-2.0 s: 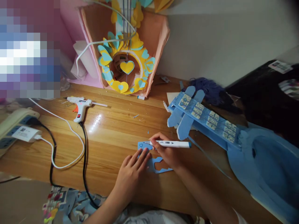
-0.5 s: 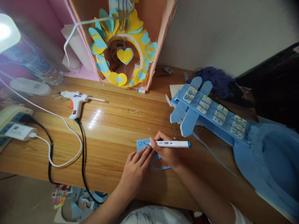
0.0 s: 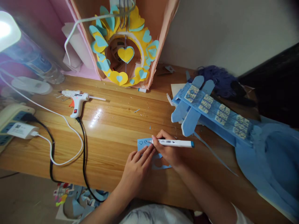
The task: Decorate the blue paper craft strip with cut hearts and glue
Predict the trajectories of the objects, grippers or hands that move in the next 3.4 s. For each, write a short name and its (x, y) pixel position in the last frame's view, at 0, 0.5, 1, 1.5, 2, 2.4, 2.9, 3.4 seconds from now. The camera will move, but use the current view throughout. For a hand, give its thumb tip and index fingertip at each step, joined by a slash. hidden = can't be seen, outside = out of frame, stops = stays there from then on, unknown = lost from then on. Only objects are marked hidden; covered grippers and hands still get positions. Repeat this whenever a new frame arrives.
white marker with blue end: (172, 143) (173, 143) (172, 143) (204, 167) (271, 191) (245, 172) (243, 196) (240, 191)
white marker cap: (143, 90) (143, 90) (143, 90) (143, 90) (147, 95) (182, 148) (195, 184) (187, 174)
left hand: (149, 161)/(156, 150) (150, 160)/(156, 149) (150, 162)/(157, 151) (124, 109)/(126, 104) (145, 98)/(145, 98) (177, 148)/(178, 144) (181, 182)/(192, 173) (180, 172)/(182, 159)
right hand: (152, 137)/(158, 144) (154, 137)/(160, 145) (153, 138)/(159, 145) (172, 148)/(174, 152) (227, 166)/(214, 158) (218, 155)/(202, 153) (216, 175)/(201, 181) (220, 173)/(205, 175)

